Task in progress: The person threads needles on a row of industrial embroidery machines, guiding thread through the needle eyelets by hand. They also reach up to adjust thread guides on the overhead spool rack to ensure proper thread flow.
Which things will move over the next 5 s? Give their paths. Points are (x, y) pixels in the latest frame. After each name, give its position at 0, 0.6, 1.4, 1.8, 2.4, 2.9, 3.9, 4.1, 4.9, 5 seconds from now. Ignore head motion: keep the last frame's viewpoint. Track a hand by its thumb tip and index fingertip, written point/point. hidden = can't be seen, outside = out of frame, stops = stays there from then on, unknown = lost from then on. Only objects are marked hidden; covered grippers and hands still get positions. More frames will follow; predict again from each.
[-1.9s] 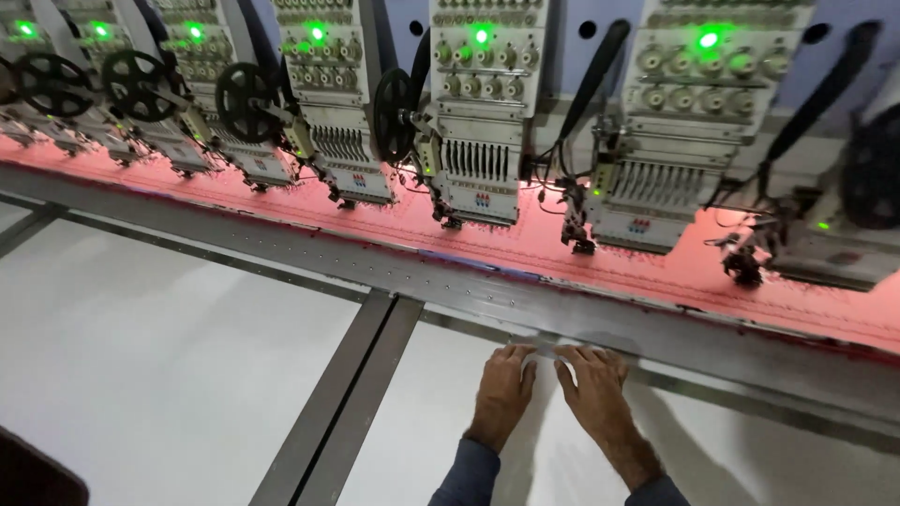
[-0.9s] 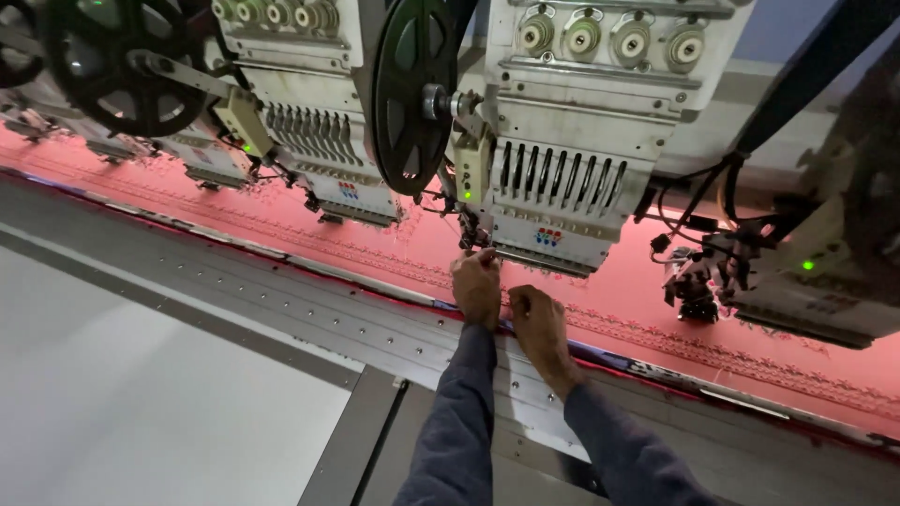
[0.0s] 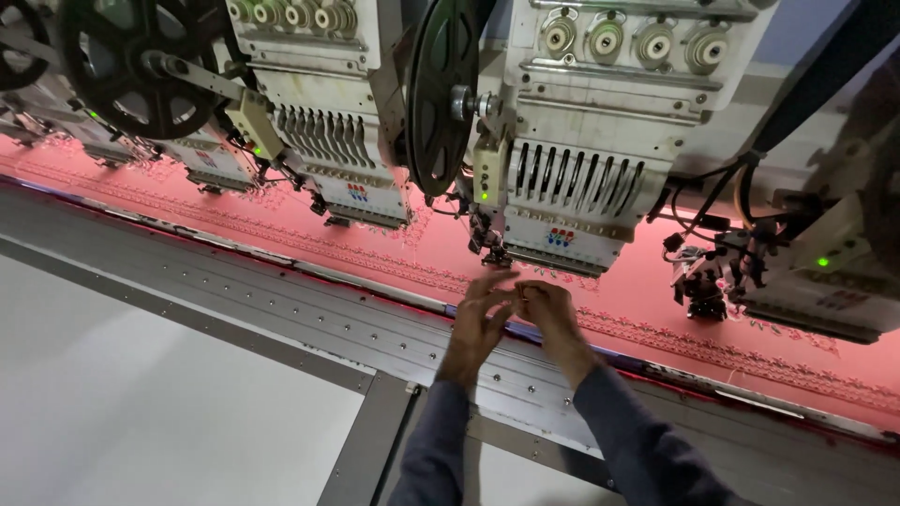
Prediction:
left hand: (518, 308)/(523, 303) (506, 291)/(512, 294) (668, 335)/(669, 328) (741, 307)/(748, 302) (731, 309)/(733, 304) (777, 362)/(784, 362) (768, 380)/(772, 376) (795, 385)/(798, 383) outside/(885, 320) outside/(881, 311)
right hand: (520, 284)/(510, 284) (512, 255)/(506, 243) (728, 348)/(717, 340) (772, 356)/(758, 347) (775, 355)/(762, 345) (807, 348)/(781, 341) (827, 363)/(802, 351) (865, 401)/(849, 389) (844, 382)/(828, 379) (841, 380)/(824, 376)

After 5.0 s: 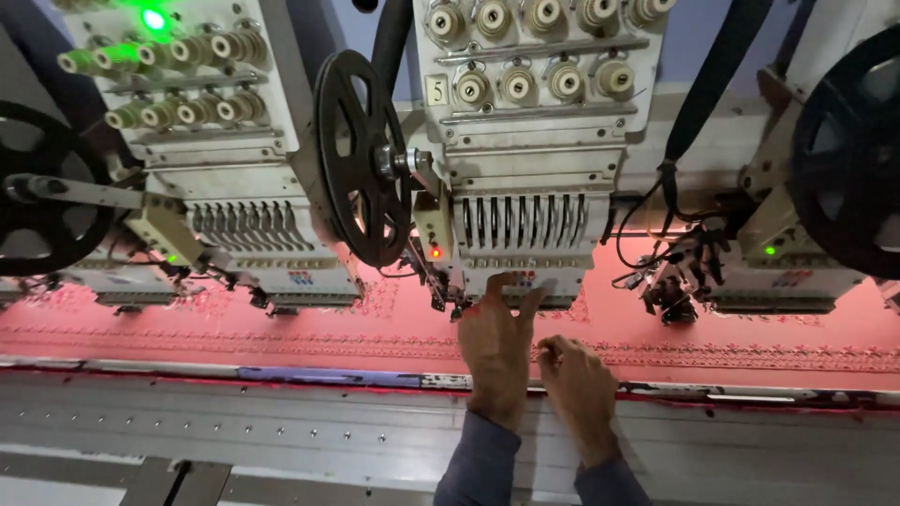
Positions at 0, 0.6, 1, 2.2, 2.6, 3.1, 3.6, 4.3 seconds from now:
thin pale embroidery thread: hidden (513, 308) (522, 302) (520, 297) (525, 276) (541, 271) (537, 277) (513, 306)
left hand: (549, 284)/(519, 285) (523, 336)/(519, 336) (524, 318)/(517, 306) (505, 298)/(513, 312) (503, 281)/(507, 321) (530, 277)/(537, 279) (531, 278)/(535, 285) (504, 309)/(512, 315)
right hand: (549, 354)/(542, 353) (533, 296)/(515, 287) (558, 314)/(531, 302) (537, 300)/(532, 290) (552, 281)/(554, 269) (554, 274)/(559, 262) (543, 278)/(546, 270) (534, 309)/(531, 297)

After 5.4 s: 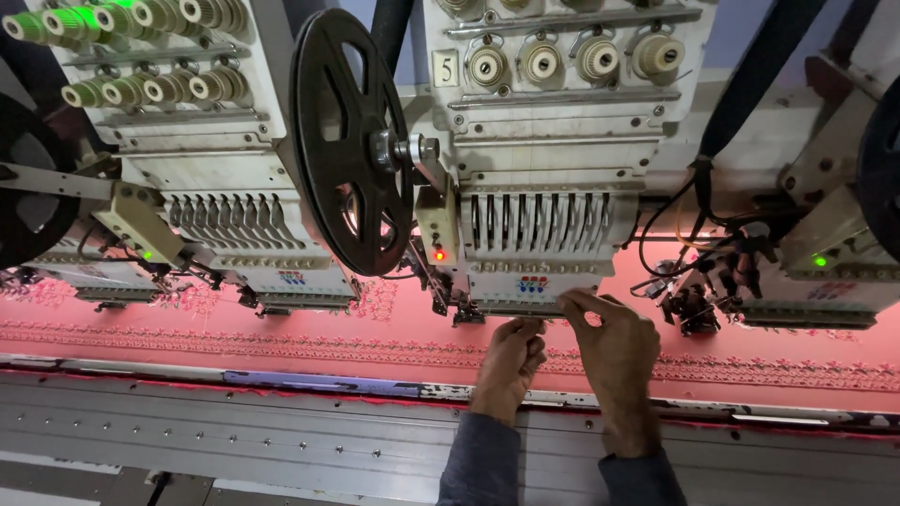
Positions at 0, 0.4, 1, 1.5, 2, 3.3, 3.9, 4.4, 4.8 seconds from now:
thin pale embroidery thread: (548, 318) (547, 318) (548, 319) (539, 317) (529, 354) (536, 357) (551, 351) (533, 360) (527, 354)
left hand: (534, 322)/(539, 321) (538, 320)/(536, 321) (536, 320)/(534, 322) (537, 320)/(540, 340) (526, 348)/(525, 350) (525, 365)/(537, 375) (548, 368)/(560, 368) (529, 386)/(540, 371) (542, 343)/(540, 338)
right hand: (564, 304)/(566, 298) (556, 307)/(559, 299) (556, 309)/(556, 299) (552, 310)/(554, 299) (537, 356)/(529, 353) (547, 327)/(530, 332) (547, 341)/(532, 335) (551, 348)/(527, 354) (552, 354)/(532, 364)

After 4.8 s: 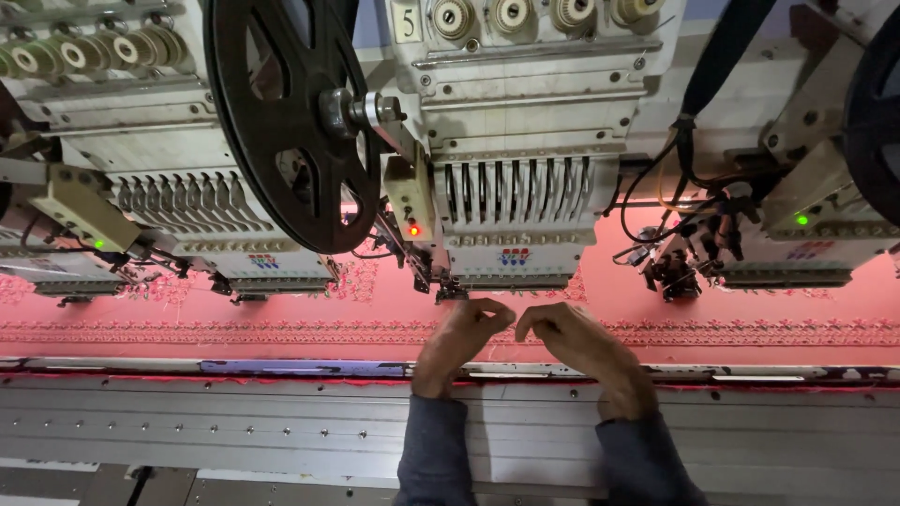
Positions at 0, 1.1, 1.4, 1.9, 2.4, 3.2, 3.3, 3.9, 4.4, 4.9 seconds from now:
thin pale embroidery thread: (513, 325) (510, 315) (505, 315) (509, 317) (513, 318) (524, 298) (524, 298) (511, 308) stops
left hand: (528, 313)/(527, 308) (509, 315)/(511, 311) (493, 308)/(497, 322) (493, 305)/(499, 312) (509, 309)/(513, 310) (508, 307)/(515, 292) (509, 309)/(517, 292) (505, 308)/(510, 299) stops
right hand: (538, 323)/(519, 334) (517, 316)/(509, 308) (515, 313)/(509, 308) (529, 310)/(527, 305) (523, 314)/(521, 308) (534, 309)/(539, 302) (535, 309)/(540, 302) (530, 314)/(534, 305) stops

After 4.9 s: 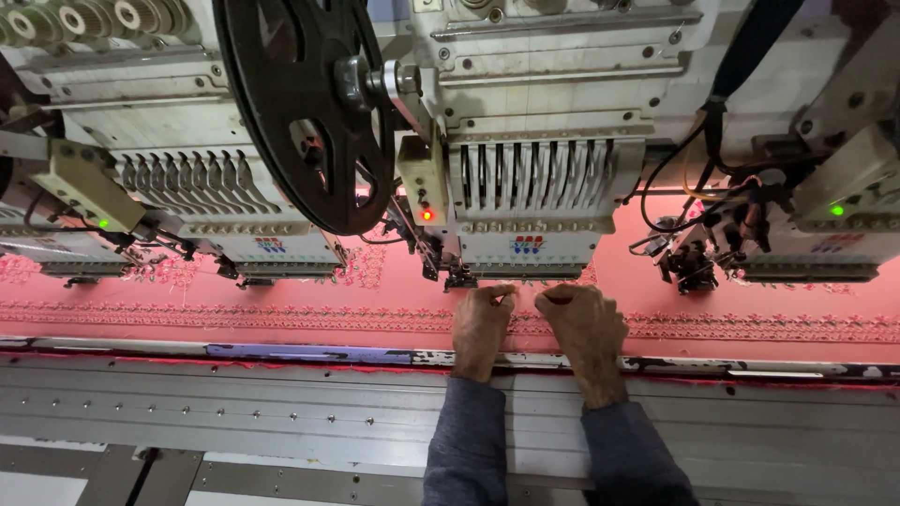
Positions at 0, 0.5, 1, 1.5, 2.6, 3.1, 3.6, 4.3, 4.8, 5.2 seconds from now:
thin pale embroidery thread: (519, 298) (518, 298) (518, 298) (528, 318) (519, 305) (507, 309) (517, 301) (520, 299) (526, 292) (530, 285)
left hand: (511, 300)/(516, 291) (510, 299)/(516, 290) (512, 297)/(515, 291) (535, 304)/(533, 299) (523, 305)/(522, 306) (498, 288)/(503, 314) (509, 300)/(509, 305) (510, 306)/(516, 301) (513, 302)/(518, 289) (526, 306)/(525, 285)
right hand: (539, 303)/(542, 296) (536, 302)/(543, 294) (537, 302)/(543, 295) (525, 330)/(520, 323) (528, 306)/(525, 301) (536, 303)/(537, 299) (532, 302)/(543, 296) (532, 300)/(543, 292) (536, 298)/(544, 290) (542, 294)/(545, 288)

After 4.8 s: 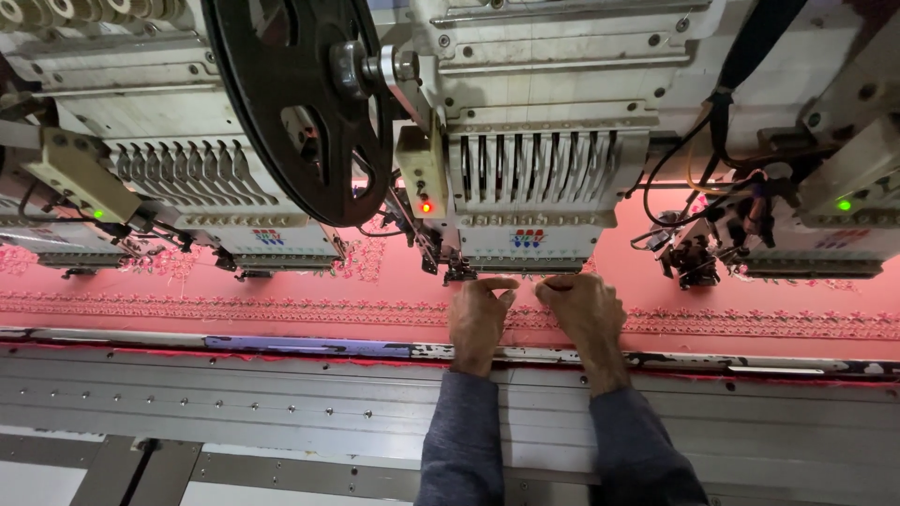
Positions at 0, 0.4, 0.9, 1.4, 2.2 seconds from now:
left hand: (513, 295)/(518, 282) (526, 300)/(525, 279) (525, 297)/(525, 279) (522, 288)/(509, 290) (506, 297)/(506, 298)

